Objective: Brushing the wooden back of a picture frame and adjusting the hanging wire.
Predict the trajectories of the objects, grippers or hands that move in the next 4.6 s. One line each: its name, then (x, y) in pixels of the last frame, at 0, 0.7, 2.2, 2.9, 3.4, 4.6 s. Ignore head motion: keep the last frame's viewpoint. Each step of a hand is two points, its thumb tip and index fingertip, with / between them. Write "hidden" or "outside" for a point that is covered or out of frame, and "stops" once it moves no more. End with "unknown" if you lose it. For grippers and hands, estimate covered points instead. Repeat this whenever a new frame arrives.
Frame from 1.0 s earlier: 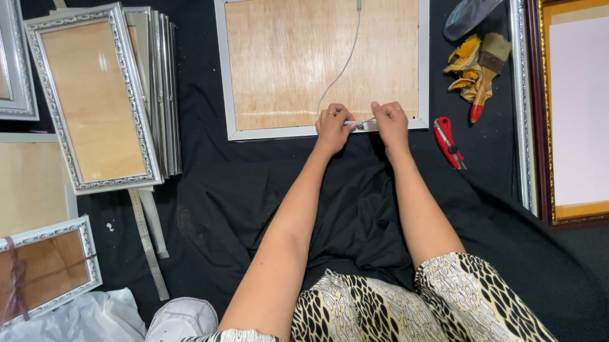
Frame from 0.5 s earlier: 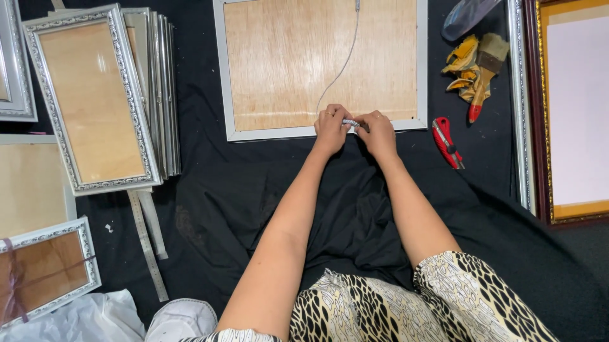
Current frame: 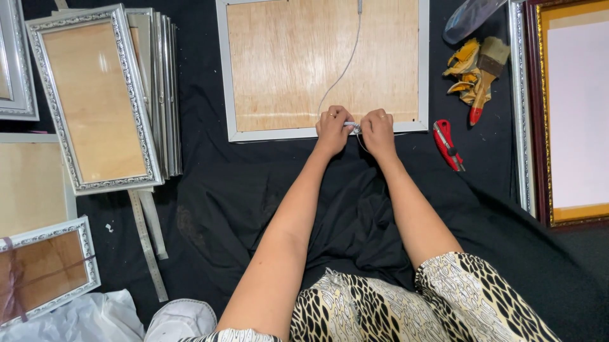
right hand: (363, 119)/(363, 124) (360, 125)/(366, 126) (356, 130)/(356, 121) (357, 127)/(358, 123) (365, 110)/(369, 126) (359, 126)/(360, 124)

